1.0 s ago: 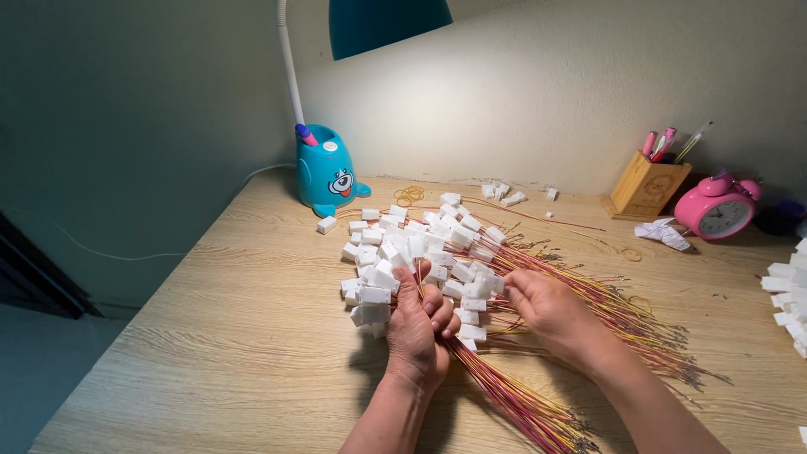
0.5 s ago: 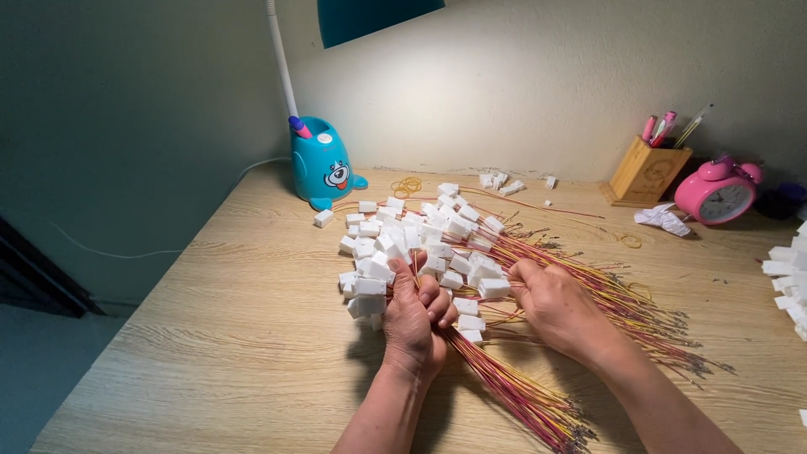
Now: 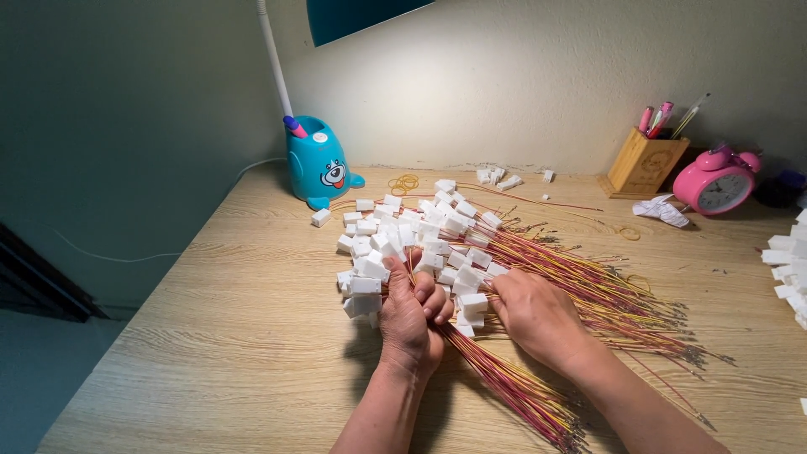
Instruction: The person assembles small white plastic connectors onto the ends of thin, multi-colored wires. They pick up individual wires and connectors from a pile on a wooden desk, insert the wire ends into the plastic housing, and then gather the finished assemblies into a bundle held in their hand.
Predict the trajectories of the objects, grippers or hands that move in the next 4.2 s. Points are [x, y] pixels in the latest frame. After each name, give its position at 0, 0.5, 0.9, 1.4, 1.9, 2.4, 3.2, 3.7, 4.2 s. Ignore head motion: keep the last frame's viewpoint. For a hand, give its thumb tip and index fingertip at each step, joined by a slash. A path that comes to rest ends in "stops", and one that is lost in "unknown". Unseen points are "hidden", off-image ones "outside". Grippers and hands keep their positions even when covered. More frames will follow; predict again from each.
large bundle of red and yellow wires with white connectors: [445, 330] [443, 329] [442, 328] [441, 328] [440, 328] [444, 329] [486, 322] [470, 317] [432, 314]
small bunch of wires with white connectors: [497, 304] [507, 316] [504, 319] [524, 308] [513, 340] [557, 280] hidden hidden hidden
left hand: [384, 258]/[420, 252] [383, 256]/[419, 251] [381, 254]/[417, 251] [379, 253]/[415, 249] [379, 253]/[414, 247] [394, 251]/[424, 248] [508, 299]/[504, 273] [459, 286]/[489, 279] [393, 260]/[416, 270]
right hand: [492, 303]/[499, 304] [495, 322]/[503, 323] [493, 321]/[504, 324] [509, 314]/[513, 322] [505, 359]/[506, 344] [534, 275]/[527, 286] [497, 290]/[492, 291] [476, 318]/[473, 290] [514, 399]/[471, 314]

